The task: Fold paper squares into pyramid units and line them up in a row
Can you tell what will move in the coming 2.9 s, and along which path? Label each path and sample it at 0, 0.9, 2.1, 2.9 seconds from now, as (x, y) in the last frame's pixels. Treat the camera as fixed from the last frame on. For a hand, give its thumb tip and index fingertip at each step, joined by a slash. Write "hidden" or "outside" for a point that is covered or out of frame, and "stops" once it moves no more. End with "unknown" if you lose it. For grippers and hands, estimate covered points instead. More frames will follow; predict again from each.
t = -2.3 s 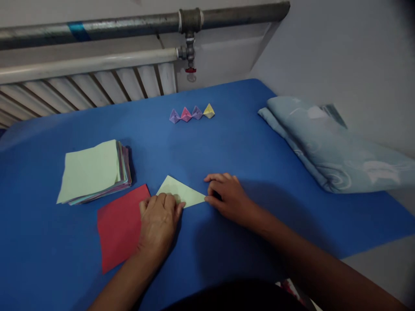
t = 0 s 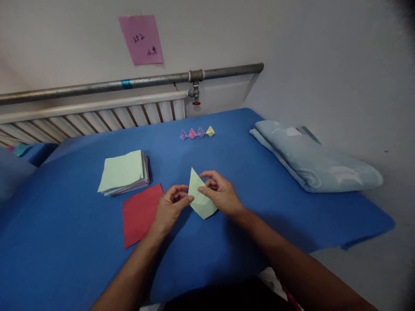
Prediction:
light green folded paper: (201, 196) (200, 206) (200, 199) (199, 199)
left hand: (194, 196)/(188, 189) (188, 205)/(196, 204) (194, 208)/(194, 208) (194, 204)/(190, 207)
right hand: (199, 188)/(199, 178) (211, 207)/(207, 207) (218, 209)/(215, 212) (217, 207)/(217, 213)

